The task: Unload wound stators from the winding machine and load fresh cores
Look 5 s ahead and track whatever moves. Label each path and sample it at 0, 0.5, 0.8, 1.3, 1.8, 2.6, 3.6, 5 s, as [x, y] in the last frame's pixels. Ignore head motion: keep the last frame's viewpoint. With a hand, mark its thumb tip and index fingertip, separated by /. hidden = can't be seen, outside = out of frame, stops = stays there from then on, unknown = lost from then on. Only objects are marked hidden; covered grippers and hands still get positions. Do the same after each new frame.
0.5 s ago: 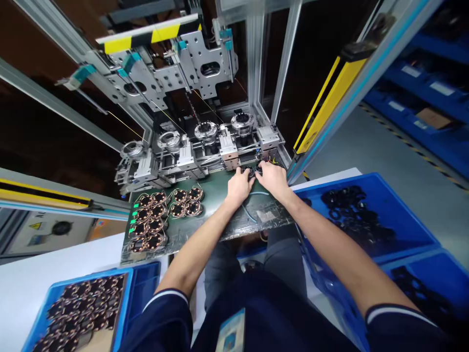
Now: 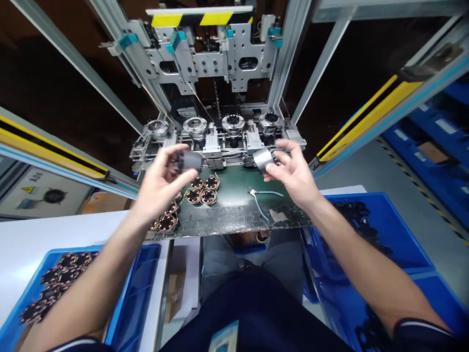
black and silver stator core: [191, 161] [138, 114] [139, 119] [148, 120] [148, 120] hidden hidden [150, 139]
black and silver stator core: [265, 159] [181, 113] [185, 116] [188, 121] [190, 121] stops
left hand: [200, 174]/[188, 147] [155, 120]/[140, 107] [152, 127]/[145, 114] [156, 120]/[149, 117] [150, 118]/[149, 115] [170, 109]/[165, 120] [174, 114]/[167, 123] [217, 241]/[222, 229]
right hand: [267, 168]/[269, 150] [182, 120]/[178, 107] [186, 131]/[183, 116] [183, 127]/[185, 117] [164, 119]/[174, 122] [156, 99]/[170, 109] [235, 83]/[239, 93] [294, 219]/[304, 207]

